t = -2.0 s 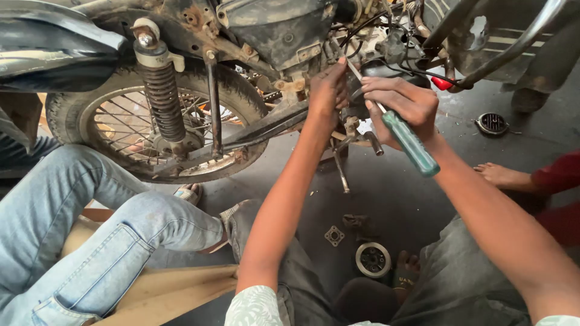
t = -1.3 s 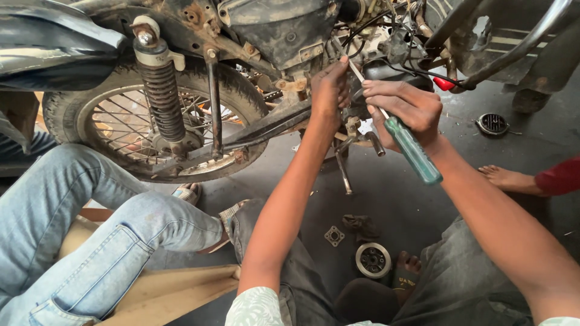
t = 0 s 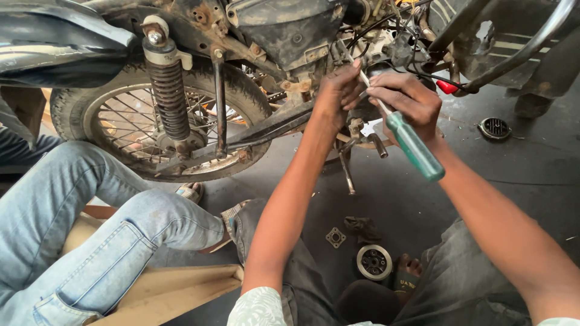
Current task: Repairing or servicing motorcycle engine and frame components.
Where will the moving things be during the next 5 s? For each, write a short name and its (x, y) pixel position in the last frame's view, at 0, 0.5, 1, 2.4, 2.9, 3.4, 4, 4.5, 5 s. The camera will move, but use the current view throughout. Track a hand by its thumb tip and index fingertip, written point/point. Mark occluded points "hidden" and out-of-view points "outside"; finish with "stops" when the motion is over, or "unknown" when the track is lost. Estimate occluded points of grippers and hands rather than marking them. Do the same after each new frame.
green-handled screwdriver: (389, 110) (391, 112) (395, 112) (388, 115) (395, 116) (408, 114) (418, 108) stops
left hand: (357, 61)/(351, 78) (351, 62)/(366, 73) (355, 65)/(371, 73) (354, 61)/(365, 72) (361, 65)/(358, 80) (340, 66)/(347, 62) (325, 43)/(331, 45) (322, 46)/(328, 41) (323, 40)/(326, 44)
right hand: (370, 95)/(370, 88) (365, 91)/(379, 88) (368, 95)/(383, 88) (371, 97)/(373, 92) (370, 100)/(379, 95) (382, 96)/(384, 93) (398, 91)/(398, 88) stops

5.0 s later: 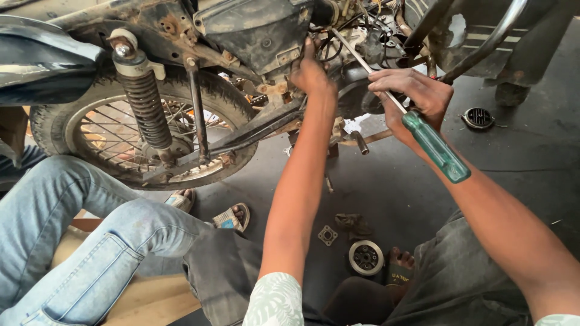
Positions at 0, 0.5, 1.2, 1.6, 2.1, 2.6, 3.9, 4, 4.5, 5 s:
green-handled screwdriver: (399, 105) (398, 105) (394, 104) (386, 100) (387, 95) (390, 94) (388, 92) (386, 91) (384, 97) (384, 96)
left hand: (307, 40)/(310, 44) (306, 38)/(312, 38) (308, 47)/(317, 43) (313, 44)/(331, 58) (338, 38)/(354, 46) (340, 37)/(357, 46) (347, 43)/(349, 56) (344, 42)/(348, 55) (345, 47)/(344, 62) (340, 44)/(350, 56)
right hand: (379, 89)/(378, 84) (377, 87)/(376, 83) (373, 84)/(372, 81) (365, 81)/(368, 81) (361, 76)/(361, 73) (359, 72)/(364, 73) (359, 71)/(363, 71) (359, 75)/(361, 71) (360, 77)/(363, 75) (351, 76)/(366, 69)

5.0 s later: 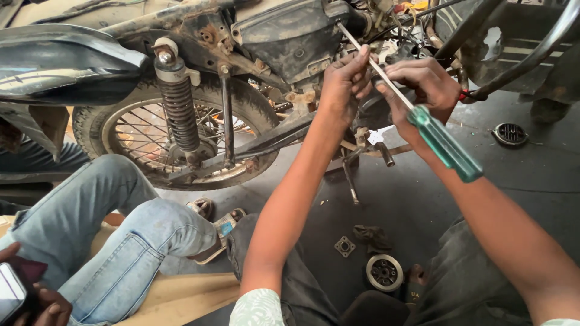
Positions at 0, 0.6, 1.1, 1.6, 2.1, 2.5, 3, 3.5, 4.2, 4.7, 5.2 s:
green-handled screwdriver: (408, 102) (399, 101) (400, 98) (402, 94) (400, 91) (400, 91) (399, 92) (402, 91) (441, 117) (436, 187) (411, 203)
left hand: (363, 48)/(374, 61) (356, 45)/(368, 59) (360, 46)/(376, 55) (366, 47)/(380, 54) (367, 44)/(382, 54) (369, 43)/(376, 61) (370, 42)/(376, 62) (370, 43)/(375, 59) (333, 68)/(345, 68) (323, 134)/(321, 143) (350, 198)/(343, 198)
right hand: (376, 81)/(391, 74) (372, 84)/(386, 70) (373, 79)/(387, 68) (372, 76)/(388, 70) (366, 77)/(383, 65) (370, 75)/(378, 69) (372, 78)/(378, 70) (370, 76)/(379, 68) (411, 94)/(420, 92) (406, 181)/(412, 175) (417, 211)/(419, 204)

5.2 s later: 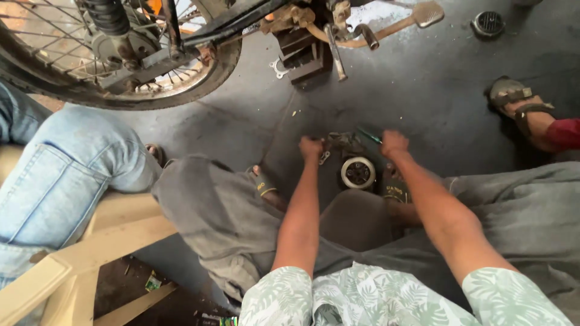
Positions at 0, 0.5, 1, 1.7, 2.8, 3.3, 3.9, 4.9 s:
left hand: (322, 140)/(315, 140) (328, 164)/(324, 162) (296, 125)/(289, 125) outside outside outside outside outside
right hand: (384, 148)/(386, 141) (366, 161)/(369, 153) (406, 63)/(407, 75) outside outside outside outside outside

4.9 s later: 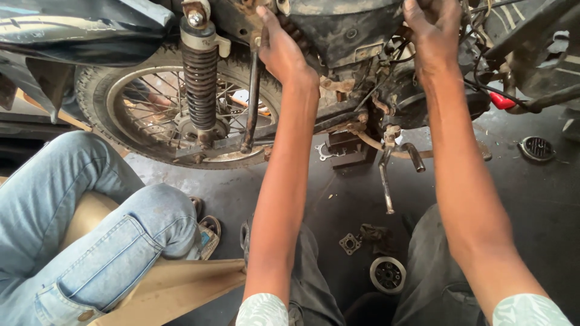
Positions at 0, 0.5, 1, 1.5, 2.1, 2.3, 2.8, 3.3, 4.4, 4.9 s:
black plastic air filter cover: (344, 25) (345, 28) (347, 24) (332, 29) (347, 33) (393, 80) (407, 115) (440, 131) (426, 125) (458, 194)
left hand: (260, 10)/(286, 19) (257, 8)/(280, 19) (298, 8)/(294, 8) (288, 14)/(262, 20) (310, 36)/(298, 21) (357, 113)/(354, 99) (355, 135)/(361, 99) (380, 148)/(378, 116) (373, 111)/(382, 101) (410, 156)/(405, 138)
right hand: (403, 2)/outside (404, 2)/outside (391, 12)/outside (386, 16)/outside (393, 39)/outside (445, 47)/(431, 30) (426, 91)/(435, 48) (501, 78)/(460, 72) (469, 95)/(483, 100) (513, 142)/(529, 146)

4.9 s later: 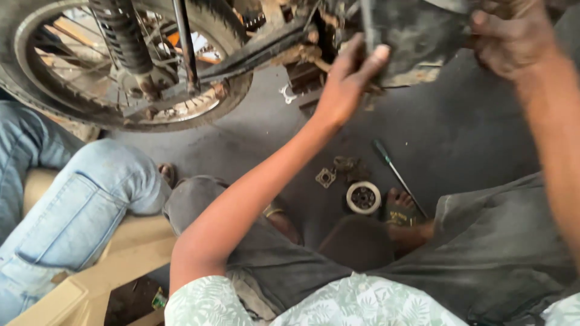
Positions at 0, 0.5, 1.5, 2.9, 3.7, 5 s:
black plastic air filter cover: (417, 34) (417, 122) (387, 140) stops
dirty brown rag: (352, 168) (345, 161) (336, 150) (340, 67) (337, 66) (347, 67)
left hand: (378, 50)/(373, 36) (377, 154)/(373, 146) (341, 146)/(342, 139) outside outside outside
right hand: (484, 22)/(500, 21) (459, 102)/(456, 97) (338, 124)/(327, 136) (346, 62)/(337, 62) (343, 54)/(331, 56) (344, 56)/(341, 64)

